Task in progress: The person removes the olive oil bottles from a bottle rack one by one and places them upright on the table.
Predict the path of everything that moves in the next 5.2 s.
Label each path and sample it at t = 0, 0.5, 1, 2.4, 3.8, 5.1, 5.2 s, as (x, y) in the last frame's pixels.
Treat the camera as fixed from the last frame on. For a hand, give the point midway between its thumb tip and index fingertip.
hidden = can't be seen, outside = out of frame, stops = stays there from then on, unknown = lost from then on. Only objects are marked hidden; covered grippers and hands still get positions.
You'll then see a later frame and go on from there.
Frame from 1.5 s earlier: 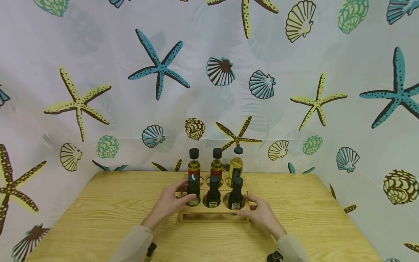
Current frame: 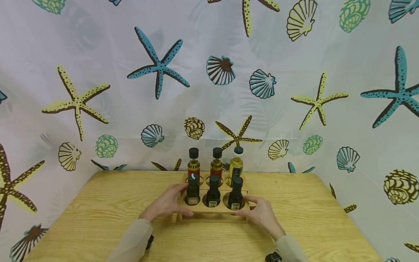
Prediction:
dark green olive oil bottle with white-marked cap: (193, 191) (193, 191) (193, 191) (193, 190) (180, 179) (167, 180) (168, 180)
left hand: (182, 190) (183, 185) (185, 178) (187, 178) (174, 167) (160, 166) (161, 166)

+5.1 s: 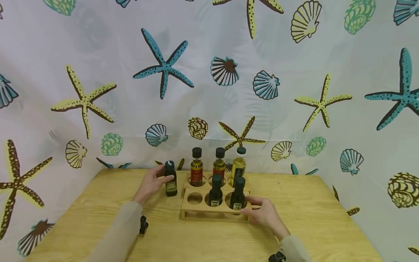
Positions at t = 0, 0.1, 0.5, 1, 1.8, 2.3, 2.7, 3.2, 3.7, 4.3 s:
dark green olive oil bottle with white-marked cap: (170, 179) (172, 178) (171, 175) (171, 173) stops
left hand: (164, 165) (164, 165) (163, 162) (163, 161) (164, 160) (161, 159) (167, 162) (178, 169) (188, 173) (197, 178)

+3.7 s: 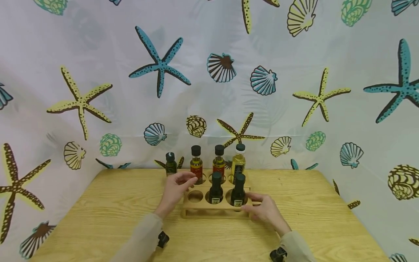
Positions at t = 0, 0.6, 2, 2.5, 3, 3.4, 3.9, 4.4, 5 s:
dark olive oil bottle with white label: (216, 190) (216, 190) (216, 190) (215, 187) (213, 185) (209, 182) (201, 180) (191, 177) (179, 176)
left hand: (187, 172) (196, 176) (208, 179) (207, 178) (206, 173) (201, 170) (194, 170) (184, 165) (173, 165)

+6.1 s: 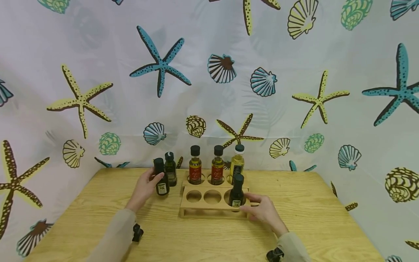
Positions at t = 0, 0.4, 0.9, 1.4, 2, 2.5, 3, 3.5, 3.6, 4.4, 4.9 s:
dark olive oil bottle with white label: (161, 178) (157, 179) (154, 177) (154, 173) (154, 171) stops
left hand: (157, 164) (153, 165) (151, 165) (150, 161) (149, 161) (149, 160) (148, 160) (145, 160) (146, 160) (162, 166) (176, 169)

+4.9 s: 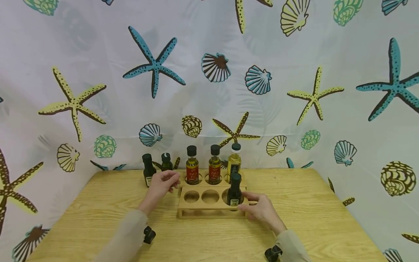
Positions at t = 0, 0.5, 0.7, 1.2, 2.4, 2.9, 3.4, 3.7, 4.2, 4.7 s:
left hand: (173, 170) (182, 175) (186, 176) (192, 177) (211, 180) (217, 180) (221, 180) stops

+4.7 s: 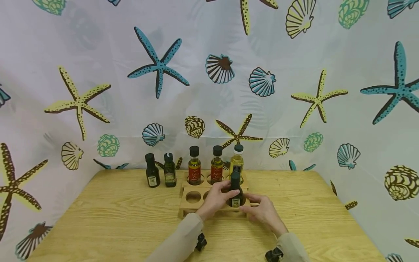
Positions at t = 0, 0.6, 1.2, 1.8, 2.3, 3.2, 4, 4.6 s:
dark olive oil bottle with white label: (235, 190) (233, 187) (224, 183) (210, 179) (194, 179) (163, 179) (145, 180) (139, 180)
left hand: (225, 180) (222, 175) (213, 171) (200, 168) (186, 168) (157, 168) (141, 167) (136, 165)

